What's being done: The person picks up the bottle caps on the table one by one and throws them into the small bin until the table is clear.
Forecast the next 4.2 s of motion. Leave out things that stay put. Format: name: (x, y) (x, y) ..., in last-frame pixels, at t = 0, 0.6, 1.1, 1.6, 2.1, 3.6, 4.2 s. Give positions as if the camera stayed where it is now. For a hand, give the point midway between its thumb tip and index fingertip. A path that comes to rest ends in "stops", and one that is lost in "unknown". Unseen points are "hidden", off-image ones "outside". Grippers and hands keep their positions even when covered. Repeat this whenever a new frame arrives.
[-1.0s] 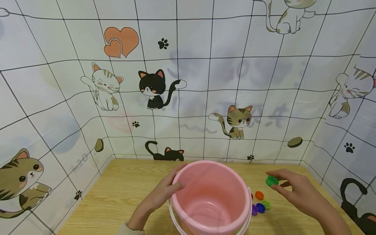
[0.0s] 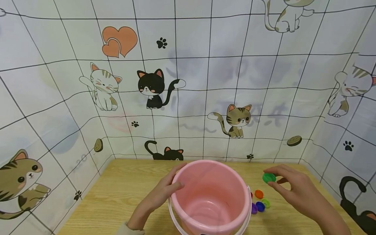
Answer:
dark green bottle cap: (269, 178) (263, 177) (248, 168) (232, 161) (217, 160) (209, 160) hidden
right hand: (268, 179) (262, 179) (248, 169) (232, 164) (216, 164) (209, 164) (214, 163)

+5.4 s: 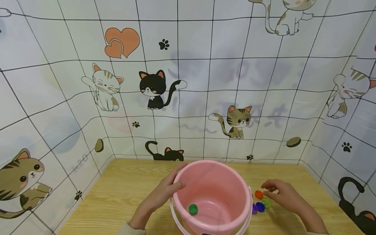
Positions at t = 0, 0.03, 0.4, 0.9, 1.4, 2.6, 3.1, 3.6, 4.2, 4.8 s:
right hand: (264, 191) (264, 192) (264, 194) (263, 198) (263, 198) (265, 204) (265, 204) (266, 204) (267, 201) (267, 197)

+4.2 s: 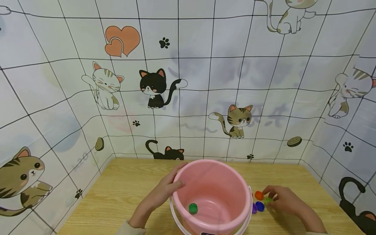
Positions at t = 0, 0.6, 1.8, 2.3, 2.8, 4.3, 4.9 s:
lime green bottle cap: (268, 201) (269, 197) (267, 186) (268, 184) (268, 183) stops
right hand: (267, 201) (267, 197) (265, 187) (265, 186) (265, 185) (264, 181) (263, 182)

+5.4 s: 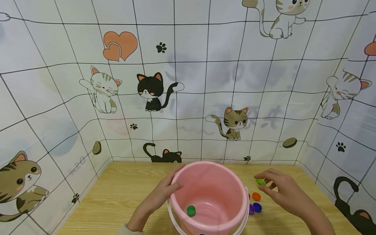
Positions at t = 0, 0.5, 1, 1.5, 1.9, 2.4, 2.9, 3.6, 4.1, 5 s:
lime green bottle cap: (261, 182) (260, 182) (259, 181) (257, 181) (251, 176) (234, 165) (213, 158) (206, 160) (207, 162) (213, 207)
right hand: (258, 183) (257, 184) (257, 184) (254, 184) (248, 179) (231, 169) (212, 163) (206, 164) stops

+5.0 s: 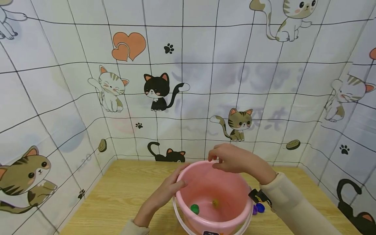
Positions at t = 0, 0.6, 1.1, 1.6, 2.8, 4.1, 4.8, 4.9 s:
right hand: (214, 165) (240, 168) (254, 185) (255, 191) (257, 193) (254, 195) stops

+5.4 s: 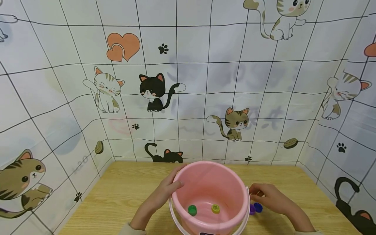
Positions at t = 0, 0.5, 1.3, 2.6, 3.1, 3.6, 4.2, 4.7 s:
blue bottle cap: (258, 208) (258, 208) (258, 208) (257, 207) (257, 207) (258, 206) (260, 196) (258, 185)
right hand: (250, 196) (250, 196) (252, 198) (261, 209) (262, 212) (260, 208) (259, 199) (256, 186)

